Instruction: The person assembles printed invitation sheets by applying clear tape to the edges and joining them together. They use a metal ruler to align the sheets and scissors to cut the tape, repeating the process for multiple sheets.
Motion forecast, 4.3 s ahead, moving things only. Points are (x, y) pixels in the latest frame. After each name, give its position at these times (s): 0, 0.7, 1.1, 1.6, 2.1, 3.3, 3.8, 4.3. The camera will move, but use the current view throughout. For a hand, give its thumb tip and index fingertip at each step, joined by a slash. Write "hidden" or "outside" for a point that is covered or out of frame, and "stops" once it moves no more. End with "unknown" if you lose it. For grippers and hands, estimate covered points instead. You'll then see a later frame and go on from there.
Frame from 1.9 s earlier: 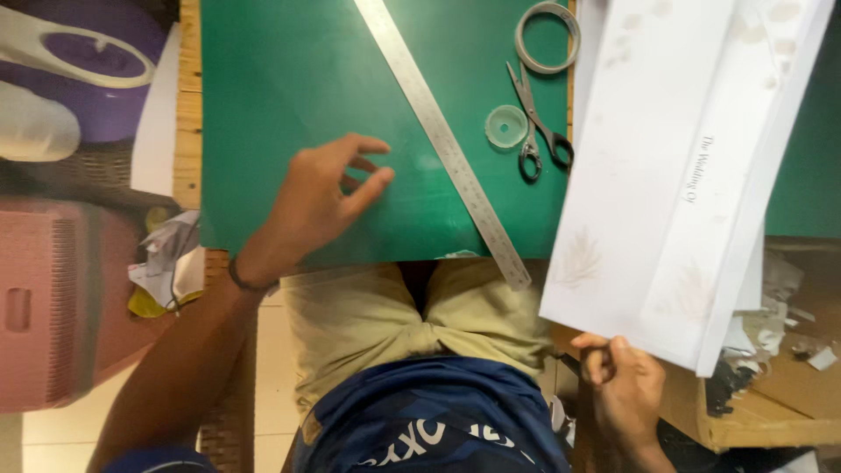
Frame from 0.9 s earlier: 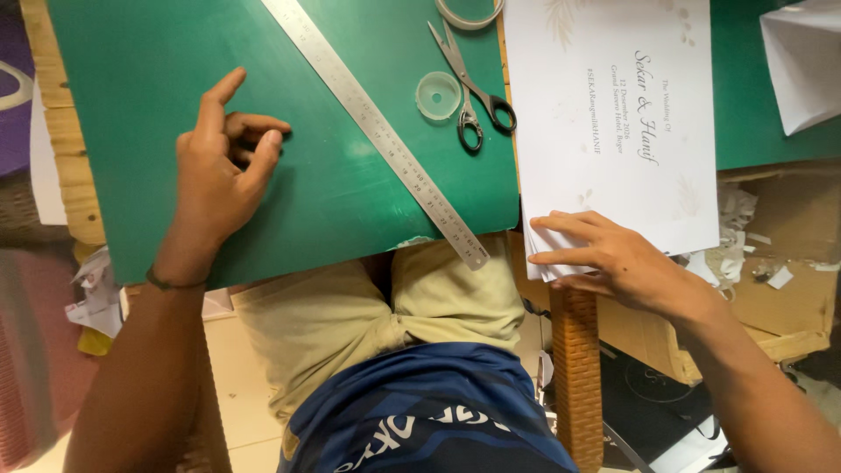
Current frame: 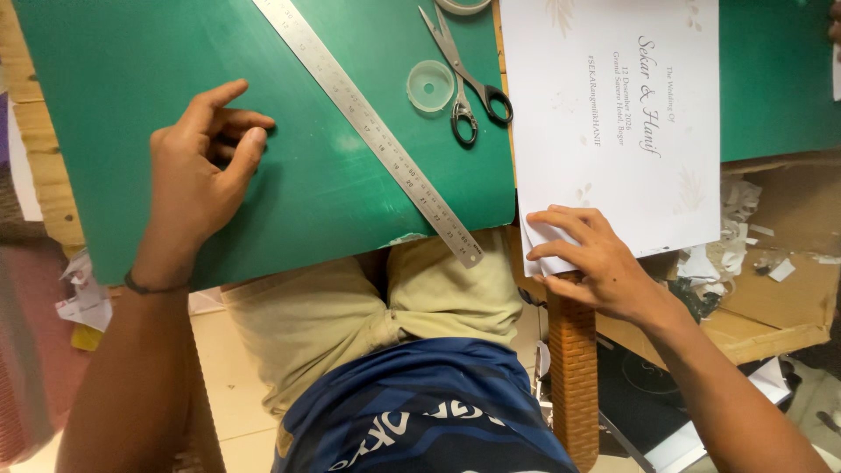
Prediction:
pair of printed wedding invitation sheets: (614, 112) (610, 116) (608, 120) (621, 113) (436, 174) (124, 245) (170, 203) (170, 203)
thin white tape roll: (464, 4) (464, 4) (464, 4) (464, 4) (464, 4) (369, 227) (362, 268) (403, 273)
left hand: (257, 128)/(245, 83) (241, 126)/(248, 85) (240, 127)/(247, 87) (249, 131)/(246, 90) (254, 238)/(266, 214) outside (224, 242)/(230, 217) (218, 10)/(218, 10)
right hand: (547, 282)/(533, 260) (549, 285)/(523, 258) (547, 276)/(537, 259) (652, 246)/(622, 203) (339, 352)/(304, 361) (405, 277)/(397, 260) (396, 286)/(387, 285) (413, 287)/(415, 250)

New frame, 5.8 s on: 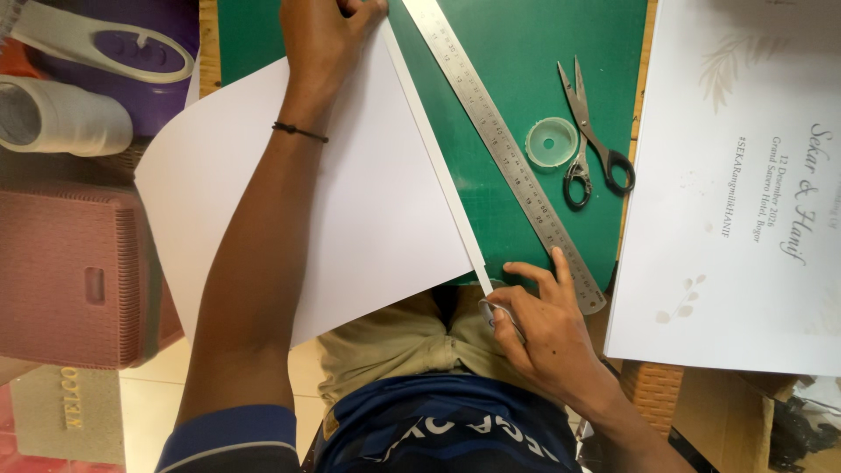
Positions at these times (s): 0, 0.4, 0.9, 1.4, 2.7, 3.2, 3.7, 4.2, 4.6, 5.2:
pair of printed wedding invitation sheets: (315, 191) (315, 191) (315, 191) (305, 203) (285, 210) (297, 211) (300, 197) (316, 189) stops
thin white tape roll: (497, 313) (499, 317) (503, 311) (494, 300) (489, 263) (477, 368) (534, 316) (478, 300) (495, 324) (498, 315)
black-handled scissors: (587, 137) (587, 137) (587, 137) (587, 137) (545, 251) (559, 170) (553, 163) stops
left hand: (378, 1)/(365, 28) outside/(363, 11) (469, 255)/(493, 239) (489, 271)/(490, 261) (475, 234)/(460, 244) (469, 322)/(473, 310) (413, 264)/(415, 178) (462, 252)/(472, 247) (361, 10)/(361, 11) (367, 16)/(366, 19)
right hand: (498, 313)/(490, 298) (500, 308)/(491, 296) (499, 310)/(493, 292) (566, 253)/(576, 219) (608, 257)/(561, 224) (560, 217)/(573, 188) (522, 334)/(503, 326) (478, 330)/(468, 323) (487, 326)/(497, 301) (496, 313)/(490, 296)

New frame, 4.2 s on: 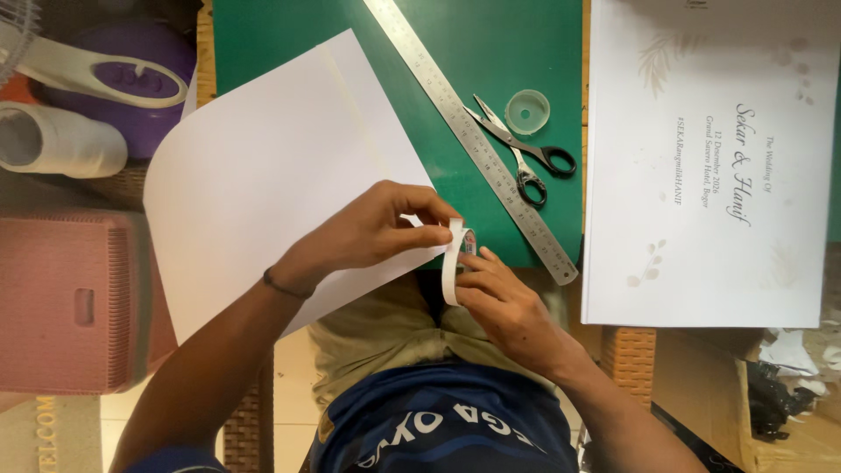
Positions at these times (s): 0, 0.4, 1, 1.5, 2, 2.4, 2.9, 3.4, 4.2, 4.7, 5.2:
pair of printed wedding invitation sheets: (296, 184) (296, 184) (296, 184) (296, 184) (296, 184) (296, 184) (301, 201) (285, 201) (273, 208) (274, 202) (284, 203)
thin white tape roll: (459, 261) (478, 294) (480, 284) (478, 287) (479, 283) (482, 284) (486, 286) (481, 264) (487, 246) (473, 251) (482, 175)
black-handled scissors: (518, 147) (518, 147) (518, 147) (518, 147) (518, 147) (518, 147) (518, 147) (522, 145) (530, 207) (543, 185) (540, 141)
left hand: (443, 225)/(453, 223) (341, 28)/(341, 29) (347, 34)/(346, 37) (344, 24)/(323, 49) (343, 12)/(326, 41) (449, 255)/(469, 223) (461, 263)/(466, 241) (457, 244)/(450, 246) (458, 232)/(445, 237) (449, 233)/(443, 232) (452, 231)/(447, 222)
right hand: (465, 302)/(455, 295) (474, 303)/(482, 280) (481, 286)/(474, 272) (481, 288)/(472, 274) (478, 283)/(472, 267) (479, 293)/(471, 268) (484, 312)/(478, 268) (542, 191)/(554, 143) (576, 212)/(537, 181) (571, 218)/(566, 171) (510, 214)/(503, 204)

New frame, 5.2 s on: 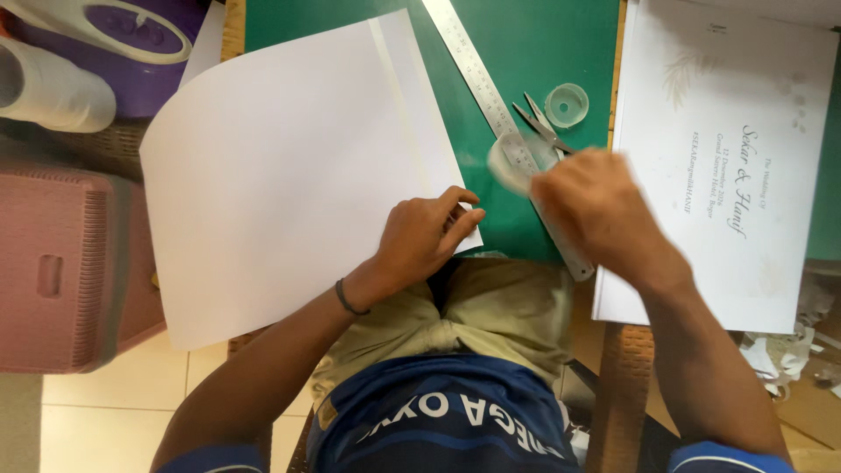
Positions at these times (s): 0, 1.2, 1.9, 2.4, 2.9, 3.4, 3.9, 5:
pair of printed wedding invitation sheets: (305, 171) (342, 124) (445, 132) (485, 170) (516, 249) (532, 304) (439, 187) (423, 183)
thin white tape roll: (516, 163) (598, 20) stops
left hand: (479, 216)/(471, 207) (195, 250)/(211, 245) (228, 250)/(191, 178) (251, 242)/(122, 160) (260, 307)/(122, 272) (67, 463)/(182, 334) (48, 24)/outside (324, 30)/(318, 15)
right hand: (542, 203)/(536, 193) (543, 249)/(527, 262) (573, 153)/(560, 135) (745, 239)/(769, 178) (835, 296)/outside outside (797, 27)/(739, 67) (365, 26)/(344, 14)

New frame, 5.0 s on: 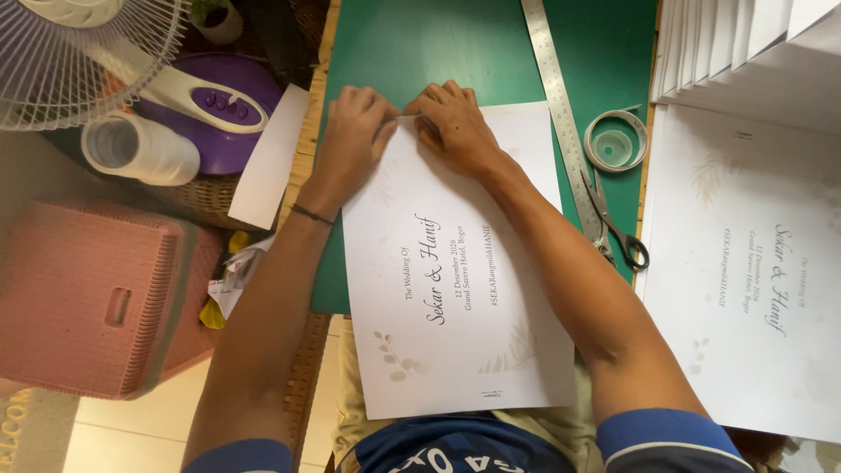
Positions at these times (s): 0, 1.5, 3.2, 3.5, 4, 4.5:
left hand: (394, 129)/(391, 118) (375, 170)/(343, 132) (385, 175)/(347, 138) stops
right hand: (425, 127)/(409, 117) (343, 97)/(353, 94) outside/(839, 275) (493, 173)/(499, 169) (398, 120)/(379, 108) (400, 125)/(402, 120)

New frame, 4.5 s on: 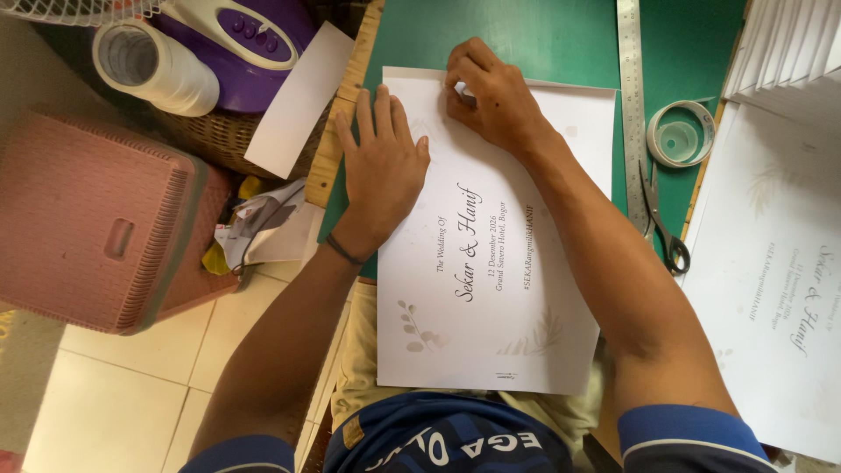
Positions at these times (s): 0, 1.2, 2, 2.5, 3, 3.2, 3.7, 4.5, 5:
left hand: (426, 141)/(392, 98) (431, 142)/(399, 99) (428, 137)/(394, 96) (427, 141)/(397, 95) (435, 125)/(435, 83) (424, 136)/(401, 82) (434, 127)/(360, 66) (413, 113)/(411, 91) (409, 111)/(406, 90)
right hand: (452, 90)/(456, 84) (834, 338)/outside (582, 78)/(582, 79) (583, 95)/(583, 81) (521, 112)/(524, 102) (577, 99)/(588, 103) (505, 125)/(508, 77) (602, 132)/(635, 84) (489, 65)/(487, 73)

